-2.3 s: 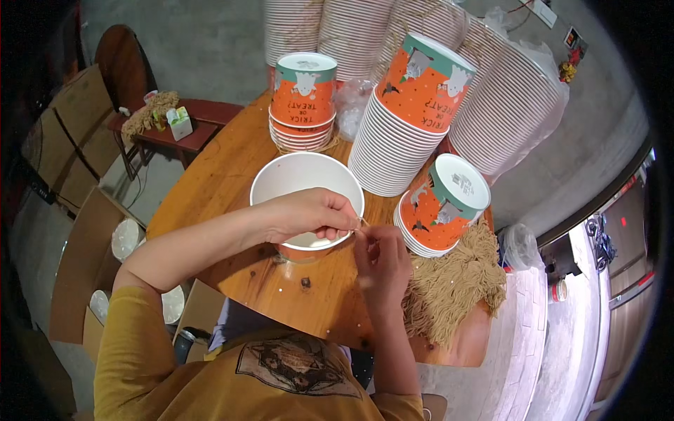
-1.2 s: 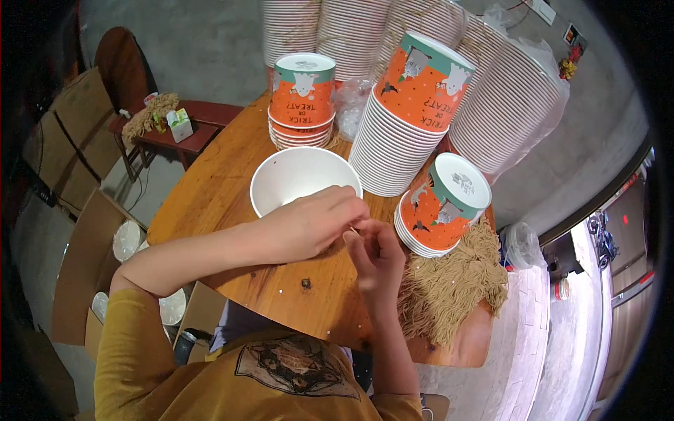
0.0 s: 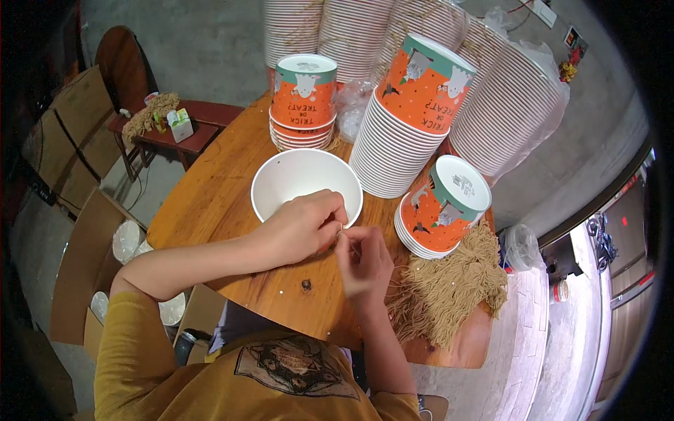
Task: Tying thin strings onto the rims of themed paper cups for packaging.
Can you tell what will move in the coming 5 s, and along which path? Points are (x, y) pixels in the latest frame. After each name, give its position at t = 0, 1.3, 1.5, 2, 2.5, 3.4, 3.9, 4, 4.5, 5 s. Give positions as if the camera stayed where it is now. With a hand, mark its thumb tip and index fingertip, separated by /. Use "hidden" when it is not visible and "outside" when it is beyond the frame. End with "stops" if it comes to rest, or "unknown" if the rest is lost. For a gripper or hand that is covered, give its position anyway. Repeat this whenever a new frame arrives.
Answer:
orange Halloween paper bucket: (306, 197) (310, 199) (310, 199) (313, 197) (314, 198) (312, 188) (326, 218) stops
doubled tan twine string: (343, 229) (350, 222) (351, 222) (351, 230) (353, 234) (344, 233) (298, 220) (303, 215) (311, 213) (309, 213)
left hand: (336, 226)/(334, 219) (346, 225)/(351, 209) (343, 221)/(349, 212) (339, 218)/(336, 219) (340, 221)/(337, 220) (323, 229)/(324, 216) (274, 232)/(279, 225) (285, 228)/(285, 219) (283, 220)/(273, 217) (284, 210)/(275, 210)
right hand: (342, 240)/(351, 238) (354, 232)/(360, 223) (352, 231)/(359, 225) (359, 237)/(363, 233) (350, 240)/(360, 230) (355, 256)/(362, 245) (321, 211)/(324, 209) (321, 209)/(323, 207) (333, 207)/(342, 203) (328, 209)/(337, 209)

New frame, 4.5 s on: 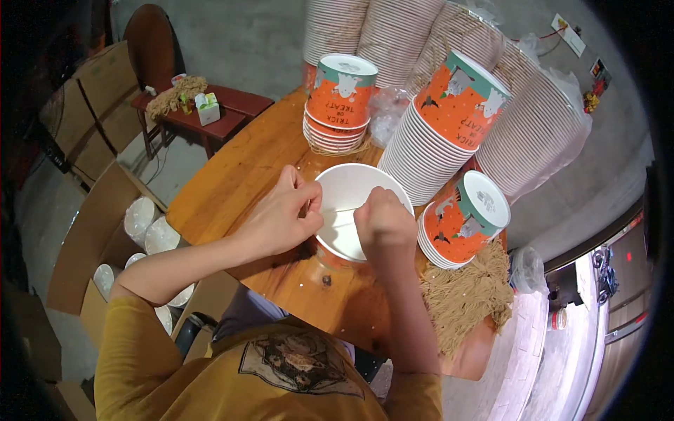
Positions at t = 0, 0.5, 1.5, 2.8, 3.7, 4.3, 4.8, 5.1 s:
orange Halloween paper bucket: (356, 214) (353, 213) (322, 206) stops
doubled tan twine string: (343, 210) (340, 211) (368, 207) (359, 192) (362, 191) stops
left hand: (315, 215)/(306, 210) (315, 205)/(305, 204) (362, 284)/(361, 265) (313, 281)/(310, 271) (311, 257)/(317, 247) (323, 271)/(332, 259) (316, 275)/(314, 269) (314, 270)/(316, 264)
right hand: (364, 207)/(373, 205) (359, 209)/(368, 210) (410, 214)/(402, 200) (324, 288)/(327, 284) (339, 266)/(343, 265) (334, 274)/(334, 274) (328, 275)/(327, 276) (326, 274)/(330, 276)

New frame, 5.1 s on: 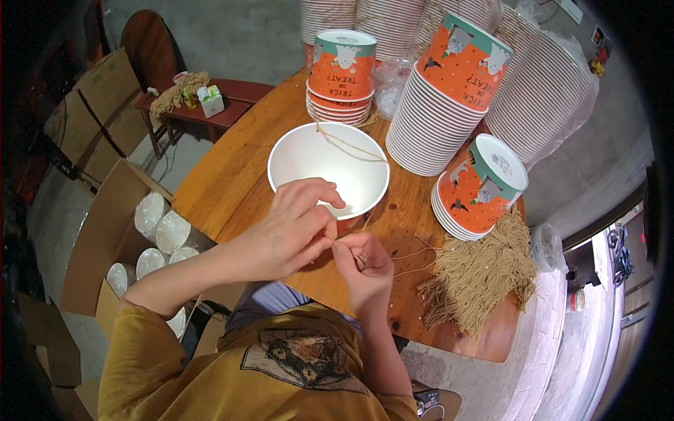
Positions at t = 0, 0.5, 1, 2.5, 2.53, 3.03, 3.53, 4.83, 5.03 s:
orange Halloween paper bucket: (329, 176) (328, 175) (329, 175) (316, 177) (316, 177) (316, 177) (316, 177) (309, 179) (305, 179)
doubled tan twine string: (372, 159) (372, 157) (372, 156) (357, 153) (357, 153) (348, 151) (356, 149) (335, 158) (332, 157)
left hand: (324, 242)/(324, 234) (324, 224)/(335, 204) (326, 224)/(338, 202) (336, 182)/(332, 181) (335, 183)/(332, 181) (341, 214)/(343, 212) (338, 189)/(341, 181) (354, 199)/(353, 197) (354, 190)/(352, 194)
right hand: (338, 247)/(341, 249) (343, 236)/(355, 240) (344, 232)/(357, 235) (374, 207)/(375, 199) (372, 206)/(372, 199) (356, 205)/(358, 197) (348, 209)/(350, 205) (364, 185)/(356, 184) (370, 184)/(364, 179)

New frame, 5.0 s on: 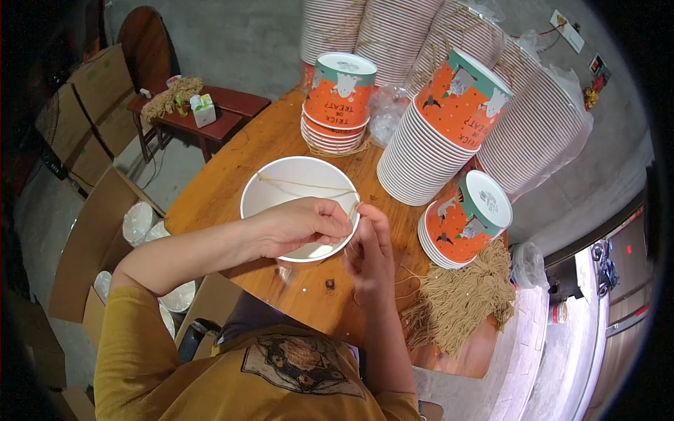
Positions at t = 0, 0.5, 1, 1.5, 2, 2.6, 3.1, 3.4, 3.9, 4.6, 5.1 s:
orange Halloween paper bucket: (300, 210) (318, 209) (318, 209) (318, 209) (318, 209) (318, 209) (318, 209) (318, 209) (318, 209) (327, 210) (327, 211)
doubled tan twine string: (329, 193) (364, 228) (358, 208) (370, 223) (370, 229) (367, 224) (370, 233) (359, 239) (363, 236) (361, 237) (363, 227)
left hand: (348, 227)/(346, 229) (362, 227)/(360, 231) (364, 233)/(360, 241) (364, 229)/(361, 237) (362, 224)/(364, 234) (361, 224)/(362, 231) (363, 226)/(364, 232) (366, 228)/(367, 232) (360, 239)/(367, 228) (355, 249)/(367, 230) (354, 251)/(357, 245)
right hand: (364, 221)/(358, 215) (373, 240)/(369, 229) (379, 221)/(380, 216) (365, 248)/(372, 240) (376, 241)/(379, 239) (364, 253)/(374, 235) (375, 250)/(385, 241) (361, 254)/(364, 244) (371, 253)/(374, 240) (364, 245)/(372, 241) (370, 241)/(374, 243)

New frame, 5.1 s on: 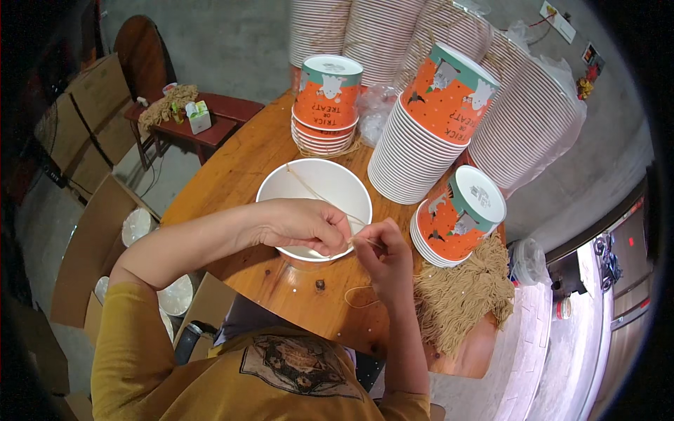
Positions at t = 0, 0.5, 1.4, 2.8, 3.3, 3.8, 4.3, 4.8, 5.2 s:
orange Halloween paper bucket: (314, 212) (321, 196) (331, 196) (337, 197) stops
doubled tan twine string: (349, 226) (352, 225) (357, 211) (358, 212) (362, 219) (365, 211) (363, 195) (366, 228) (353, 233)
left hand: (340, 250)/(344, 244) (350, 226)/(346, 218) (346, 234)/(345, 227) (356, 230)/(346, 229) (359, 215)/(358, 218) (364, 227)/(361, 231) (363, 230)/(362, 233) (368, 224)/(368, 227) (371, 229)/(376, 225)
right hand: (356, 240)/(360, 242) (357, 236)/(360, 232) (358, 232)/(361, 231) (365, 226)/(364, 228) (365, 233)/(368, 226) (374, 213)/(374, 206) (383, 204)/(381, 197) (364, 240)/(371, 239) (354, 244)/(355, 243)

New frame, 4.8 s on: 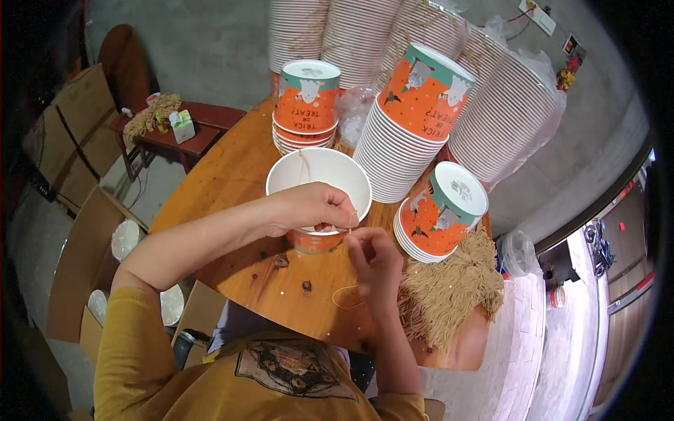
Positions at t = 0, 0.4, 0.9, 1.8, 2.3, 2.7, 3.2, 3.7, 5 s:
doubled tan twine string: (349, 228) (336, 233) (351, 215) (358, 227) (355, 232) (349, 228) (351, 233) (356, 228) (366, 221)
left hand: (350, 224)/(350, 227) (354, 229)/(358, 225) (351, 226)/(352, 209) (351, 236)/(361, 218) (346, 241)/(359, 222) (349, 234)/(360, 214) (348, 236)/(346, 235) (350, 233)/(345, 231) (358, 229)/(357, 230)
right hand: (347, 240)/(354, 239) (337, 244)/(338, 243) (362, 226)/(368, 216) (379, 219)/(376, 222) (366, 231)/(364, 228) (358, 233)/(359, 233) (362, 230)/(361, 232) (364, 229)/(361, 230) (373, 219)/(371, 213)

